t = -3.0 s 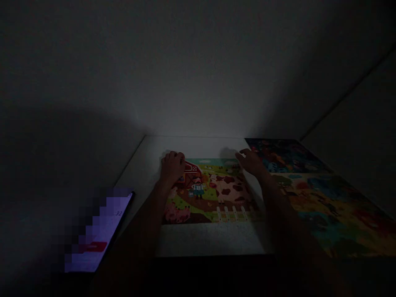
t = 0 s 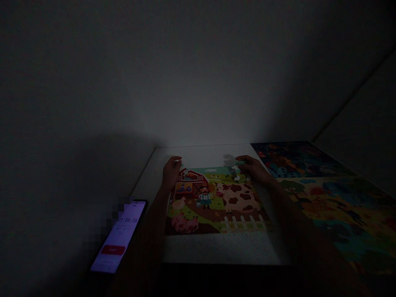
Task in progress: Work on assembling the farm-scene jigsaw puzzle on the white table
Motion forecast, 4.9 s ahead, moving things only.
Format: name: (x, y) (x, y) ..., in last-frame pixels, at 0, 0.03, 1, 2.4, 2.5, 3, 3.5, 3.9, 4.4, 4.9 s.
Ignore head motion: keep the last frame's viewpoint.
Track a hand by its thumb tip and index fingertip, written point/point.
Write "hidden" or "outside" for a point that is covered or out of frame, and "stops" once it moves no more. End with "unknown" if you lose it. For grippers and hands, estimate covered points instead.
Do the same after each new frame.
teal puzzle piece with red roof: (184, 172) (184, 172) (189, 170) (187, 162) (189, 162) (188, 162) (188, 162) (189, 162) (206, 162) (209, 163)
teal and green corner puzzle piece: (236, 169) (236, 169) (236, 170) (235, 171) (237, 171) (236, 171) (238, 171) (232, 170) (234, 166) (230, 162)
left hand: (180, 161)/(181, 159) (180, 161)/(181, 159) (184, 171)/(190, 162) (199, 173)/(199, 169) (199, 173)/(200, 170) (196, 171)/(198, 168) (196, 170)/(197, 168) (187, 167)/(186, 165) (197, 171)/(202, 163) (196, 172)/(198, 170)
right hand: (239, 167)/(236, 160) (239, 167)/(236, 161) (237, 163)/(234, 158) (239, 166)/(239, 157) (238, 166)/(239, 158) (240, 165)/(242, 162) (245, 168)/(242, 165) (241, 177)/(235, 172) (236, 176)/(239, 165) (230, 160)/(234, 167)

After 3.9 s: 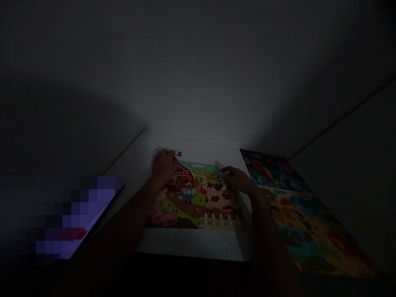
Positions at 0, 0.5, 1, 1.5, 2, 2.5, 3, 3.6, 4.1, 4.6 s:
teal puzzle piece with red roof: (176, 153) (194, 157) (196, 158) (196, 158) (196, 158) (196, 158) (196, 158) (196, 158) hidden hidden
teal and green corner puzzle piece: (220, 169) (222, 166) (219, 161) (196, 155) (194, 156) (194, 156) (194, 156) (194, 156) (194, 156) hidden
red and orange barn puzzle piece: hidden hidden hidden hidden hidden hidden hidden (181, 167) (187, 154) (194, 158)
green pasture puzzle piece: hidden hidden hidden hidden hidden hidden hidden (223, 180) (221, 174) (216, 162)
left hand: (174, 158)/(174, 155) (184, 163)/(191, 157) (184, 164)/(185, 163) (179, 166)/(187, 160) (182, 164)/(189, 160) (181, 163)/(189, 160) (181, 162)/(188, 159) (178, 157)/(183, 154) (183, 157)/(184, 151) (189, 168)/(200, 157)
right hand: (225, 178)/(221, 172) (221, 176)/(225, 167) (219, 159)/(221, 167) (200, 157)/(203, 151) (215, 168)/(215, 169) (211, 164)/(216, 165) (230, 191)/(227, 184) (229, 187)/(229, 185) (225, 174)/(226, 176) (221, 165)/(220, 161)

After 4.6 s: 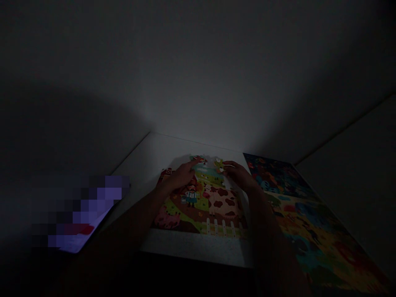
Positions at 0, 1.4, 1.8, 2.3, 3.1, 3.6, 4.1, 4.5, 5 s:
red and orange barn puzzle piece: (198, 161) (187, 160) (187, 157) (199, 159) stops
green pasture puzzle piece: (219, 165) (199, 159) (199, 158) hidden hidden hidden hidden hidden hidden
left hand: (192, 171)/(203, 160) (188, 158)/(190, 158) (187, 155)/(186, 154) (193, 163)/(197, 160) (190, 166)/(196, 160) (192, 168)/(198, 158) (184, 162)/(190, 158) (178, 167)/(182, 165) (170, 175)/(173, 172)
right hand: (224, 168)/(223, 164) (202, 167)/(202, 160) (200, 168)/(197, 162) (200, 169)/(197, 163) (203, 167)/(199, 162) (202, 167)/(199, 160) (232, 183)/(231, 181) (229, 188)/(230, 187) (230, 189)/(233, 188)

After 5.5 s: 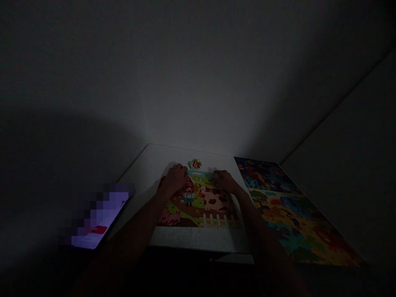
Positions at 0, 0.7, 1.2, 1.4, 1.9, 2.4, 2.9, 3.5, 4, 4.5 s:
teal puzzle piece with cloud: (196, 174) (196, 174) (193, 173) (194, 173) (196, 174) (192, 175) (190, 176) (191, 175) (198, 162) (197, 164)
left hand: (186, 173)/(186, 174) (191, 176)/(190, 173) (191, 173)/(193, 170) (189, 172)/(192, 168) (188, 175)/(194, 176) (193, 178)/(195, 179) (196, 176)/(195, 179) (189, 177)/(197, 174) (194, 160)/(197, 159) (188, 166)/(192, 165)
right hand: (212, 178)/(213, 175) (206, 176)/(211, 172) (209, 174)/(209, 172) (211, 173)/(210, 170) (214, 175)/(209, 170) (210, 177)/(209, 167) (208, 171)/(208, 168) (207, 176)/(205, 170) stops

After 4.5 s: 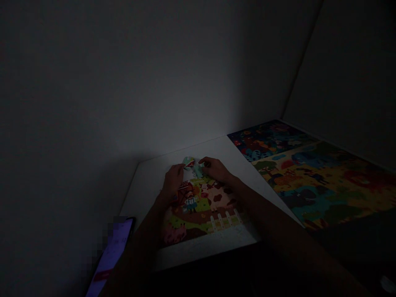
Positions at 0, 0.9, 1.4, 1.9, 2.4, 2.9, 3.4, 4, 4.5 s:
teal and green edge puzzle piece: (199, 168) (185, 163) (186, 164) (186, 164) (186, 164) (186, 164) (186, 164) (186, 164) hidden
dark red barn puzzle piece: hidden hidden hidden hidden hidden (183, 180) (184, 185) (182, 177) (190, 165)
left hand: (181, 169)/(185, 165) (179, 180)/(183, 183) (180, 179)/(185, 180) (184, 178)/(183, 185) (183, 178)/(181, 186) (184, 178)/(180, 186) (185, 184)/(182, 188) (180, 172)/(180, 178) (187, 157)/(189, 162)
right hand: (203, 169)/(198, 164) (189, 161)/(192, 158) (201, 177)/(202, 165) (201, 175)/(200, 166) (203, 174)/(201, 161) (201, 170)/(201, 163) (200, 168)/(201, 163) (198, 169)/(201, 163) (195, 167)/(200, 162)

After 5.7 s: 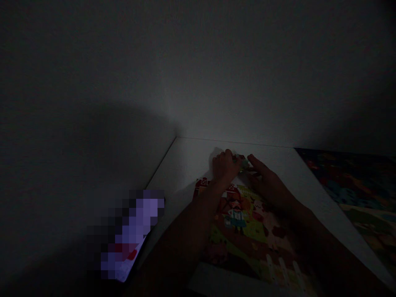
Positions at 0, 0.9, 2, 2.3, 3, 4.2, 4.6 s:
yellow-green puzzle piece: hidden (271, 186) (245, 160) stops
left hand: (237, 157)/(232, 157) (235, 157)/(232, 157) (228, 151)/(231, 156) (215, 155)/(218, 158) (208, 180)/(209, 180) (205, 178)/(205, 171) (207, 180)/(206, 174)
right hand: (248, 174)/(246, 156) (268, 185)/(268, 180) (250, 172)/(248, 158) (252, 176)/(247, 159) (271, 171)/(263, 164) (279, 188)/(278, 198) (282, 186)/(280, 200)

